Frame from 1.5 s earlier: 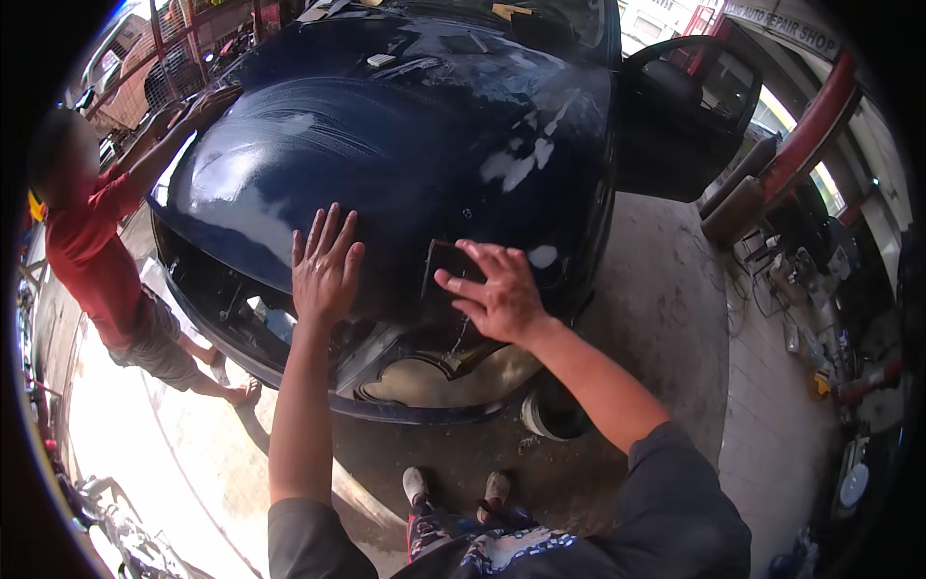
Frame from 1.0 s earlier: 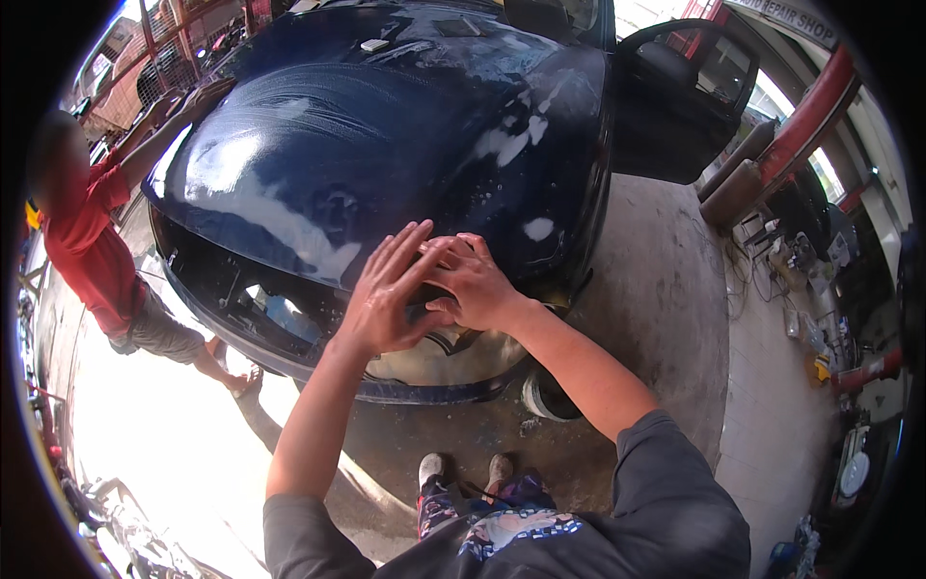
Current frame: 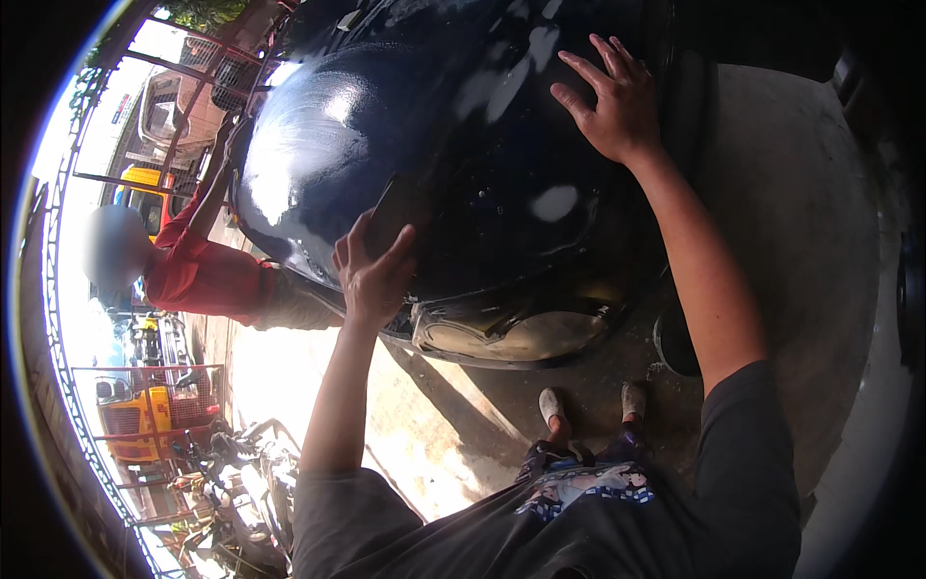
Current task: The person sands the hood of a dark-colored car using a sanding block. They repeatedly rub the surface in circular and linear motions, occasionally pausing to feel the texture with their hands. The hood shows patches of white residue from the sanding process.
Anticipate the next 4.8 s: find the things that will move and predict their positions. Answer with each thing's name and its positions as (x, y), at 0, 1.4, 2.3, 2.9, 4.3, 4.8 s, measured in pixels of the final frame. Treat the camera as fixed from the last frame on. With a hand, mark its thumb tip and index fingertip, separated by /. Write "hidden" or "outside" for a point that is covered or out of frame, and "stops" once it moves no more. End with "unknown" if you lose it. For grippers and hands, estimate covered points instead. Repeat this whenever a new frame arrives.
black sanding block: (398, 217) (405, 137) (543, 239) (393, 273) (417, 260) (521, 266)
left hand: (418, 251)/(419, 220) (417, 175)/(429, 137) (552, 262)/(549, 229) (437, 275)/(418, 246) (468, 269)/(450, 239) (536, 279)/(559, 250)
right hand: (550, 87)/(564, 48) (548, 83)/(567, 57) (560, 76)/(570, 56) (588, 90)/(573, 62) (635, 48)/(638, 33) (628, 49)/(637, 34)

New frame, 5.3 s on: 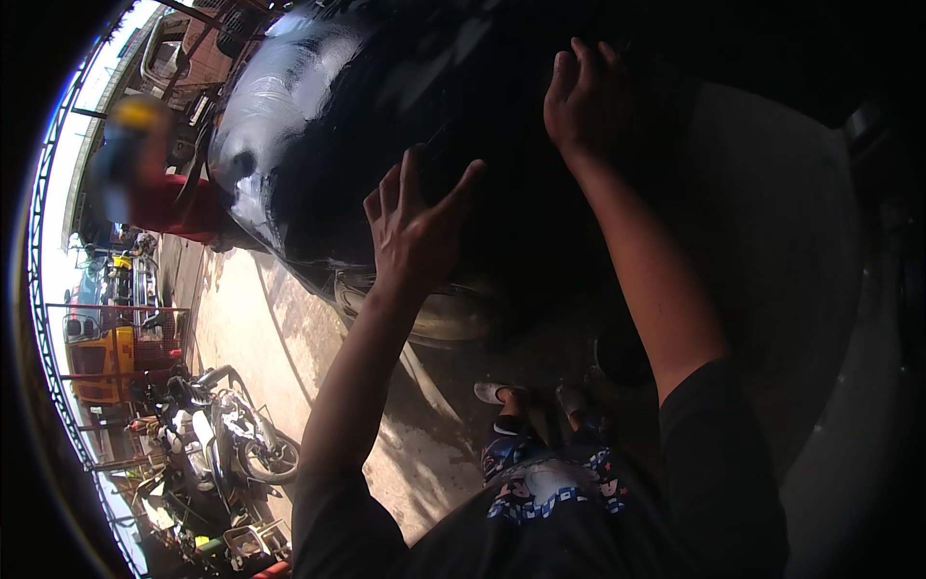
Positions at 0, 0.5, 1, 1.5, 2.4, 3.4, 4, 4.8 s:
black sanding block: (446, 168) (459, 137) (495, 146) (474, 174) (510, 209) (508, 127) (441, 249) (447, 229)
dark blue car hood: (379, 94) (379, 94) (379, 94) (367, 99) (373, 120) (377, 121) (374, 121) (397, 123)
left hand: (447, 224)/(476, 187) (496, 179)/(478, 131) (366, 262)/(360, 246) (330, 232)/(332, 242) (319, 233)/(323, 244) (318, 233)/(327, 246) (312, 236)/(321, 244) (320, 231)/(341, 250)
right hand: (560, 56)/(577, 40) (530, 80)/(552, 60) (478, 163)/(492, 123) (468, 209)/(464, 175) (508, 223)/(503, 190) (494, 175)/(494, 141) (462, 262)/(445, 238) (459, 255)/(423, 248)

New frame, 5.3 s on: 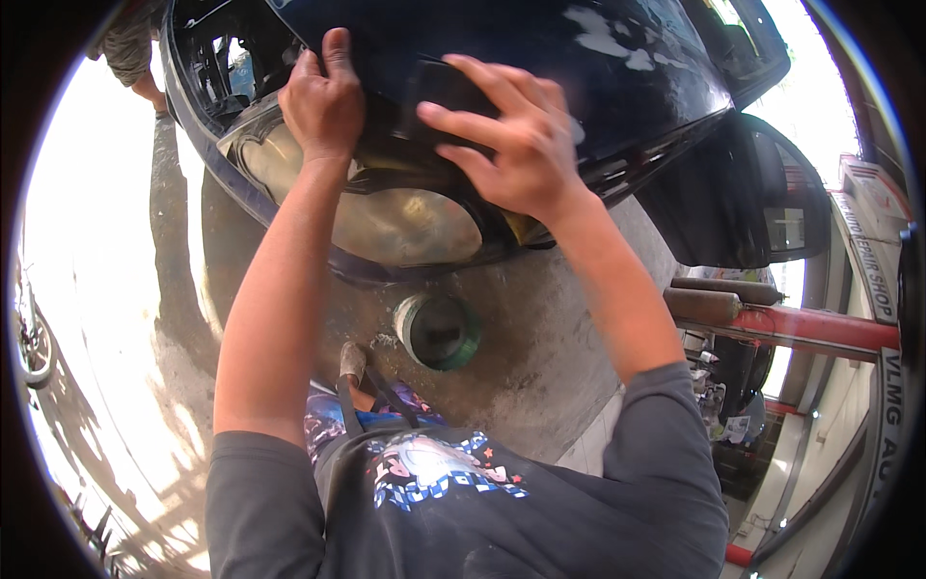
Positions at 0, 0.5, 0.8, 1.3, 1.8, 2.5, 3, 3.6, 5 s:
black sanding block: (450, 104) (392, 92) (479, 112) (523, 117) (565, 158) (527, 119) (588, 166) (465, 143) (562, 143)
dark blue car hood: (477, 20) (494, 7) (489, 14) (491, 55) (489, 71) (486, 3) outside outside outside
left hand: (343, 31)/(329, 72) (295, 60)/(328, 80) (314, 64)/(324, 90) (334, 63)/(330, 85) (338, 62)/(325, 84) (281, 78)/(303, 93) (336, 133)/(345, 105) (337, 141)/(358, 109) (331, 130)/(341, 112)
right hand: (479, 168)/(458, 132) (422, 155)/(405, 120) (477, 163)/(467, 126) (547, 180)/(532, 151) (533, 186)/(518, 158) (495, 146)/(503, 117) (528, 153)/(572, 140) (432, 150)/(479, 133) (504, 130)/(549, 130)

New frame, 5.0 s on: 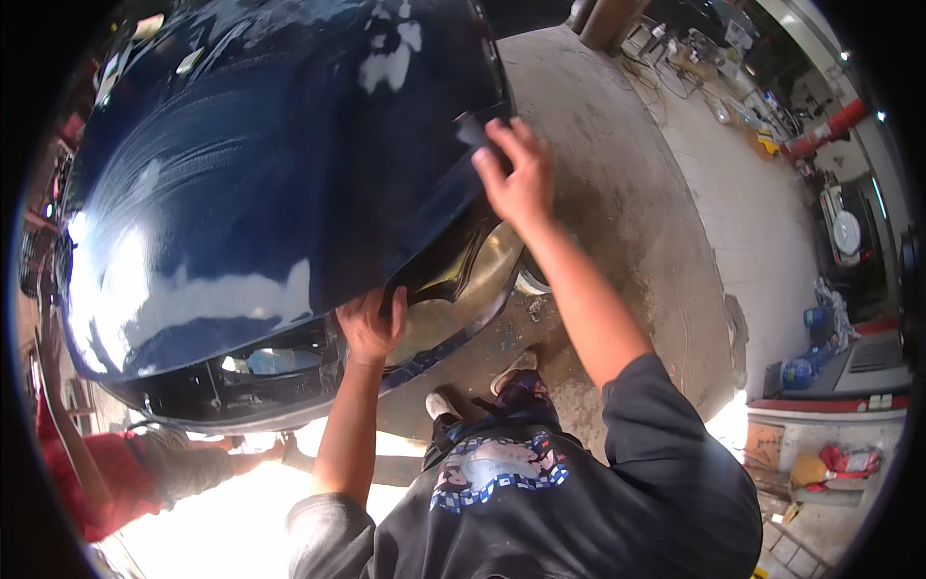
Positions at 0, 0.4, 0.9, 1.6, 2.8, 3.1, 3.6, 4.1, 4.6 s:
black sanding block: (485, 135) (478, 127) (498, 136) (547, 155) (466, 145) (445, 177) (500, 110) (610, 255) (546, 275)
dark blue car hood: (275, 138) (267, 144) (267, 149) (276, 145) (279, 145) (285, 139) (278, 105) (243, 130) (243, 130)
left hand: (397, 288)/(384, 277) (399, 281)/(387, 271) (399, 290)/(392, 276) (390, 293)/(386, 283) (388, 286)/(381, 278) (383, 289)/(374, 274) (376, 283)/(371, 274) (448, 262)/(431, 213) (497, 135)/(463, 88)
right hand: (460, 170)/(471, 140) (468, 150)/(482, 125) (477, 151)/(494, 128) (530, 166)/(541, 143) (463, 175)/(462, 141) (448, 212)/(439, 181) (497, 132)/(506, 107) (628, 249)/(607, 239) (545, 280)/(549, 265)

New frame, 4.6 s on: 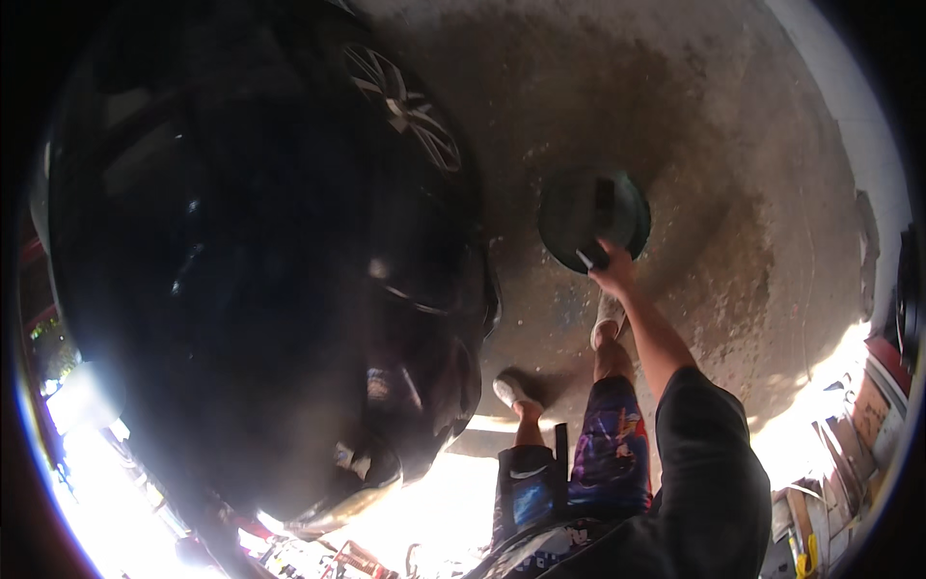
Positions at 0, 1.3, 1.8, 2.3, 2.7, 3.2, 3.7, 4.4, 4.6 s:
black sanding block: (593, 258) (125, 471) (656, 283) (722, 352) (242, 530) (192, 498) (208, 505) (224, 528) (256, 525)
left hand: (210, 470)/(148, 397) (197, 471)/(162, 414) (280, 527)/(232, 508) (144, 421)/(108, 378) (295, 548)/(237, 552) (216, 497)/(188, 499) (248, 507)/(218, 509) (258, 521)/(234, 526) (269, 521)/(248, 529)
right hand: (590, 268)/(598, 237) (135, 483)/(136, 467) (578, 286)/(678, 176) (717, 374)/(782, 305) (227, 547)/(215, 479) (136, 386)/(103, 343) (137, 384)/(105, 357) (130, 362)/(105, 341) (131, 372)/(104, 353)

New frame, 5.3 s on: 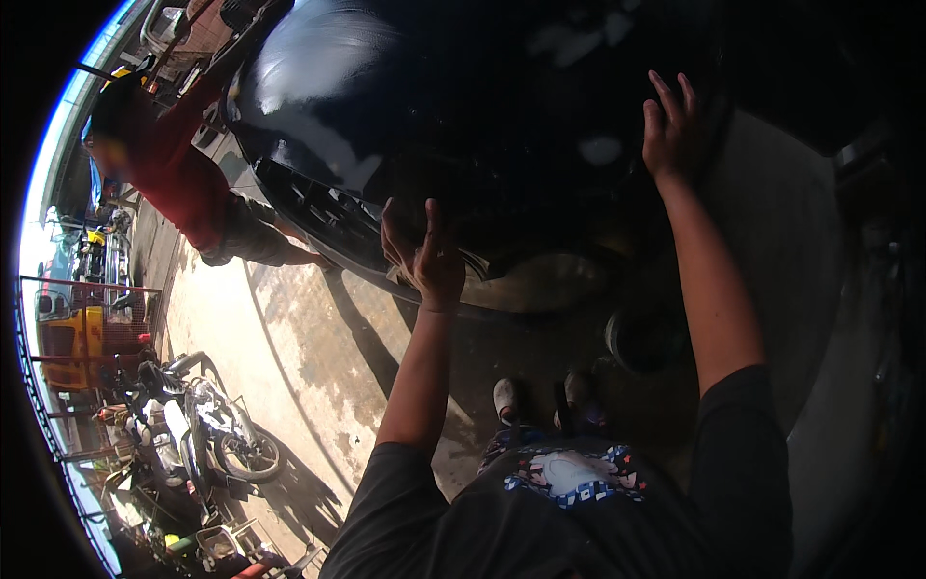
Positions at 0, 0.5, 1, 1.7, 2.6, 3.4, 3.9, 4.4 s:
black sanding block: (417, 193) (431, 126) (457, 44) (543, 11) (388, 174) (471, 44) (443, 160) (486, 153)
left hand: (434, 209)/(423, 183) (455, 163)/(457, 127) (460, 87)/(479, 59) (527, 44)/(558, 24) (376, 217)/(399, 200) (466, 80)/(494, 52) (431, 194)/(459, 168) (469, 195)/(501, 169)
right hand: (646, 100)/(649, 72) (642, 103)/(647, 74) (634, 108)/(643, 78) (634, 108)/(642, 78) (639, 106)/(647, 78) (639, 110)/(647, 81) (641, 106)/(648, 79) (667, 108)/(678, 86)

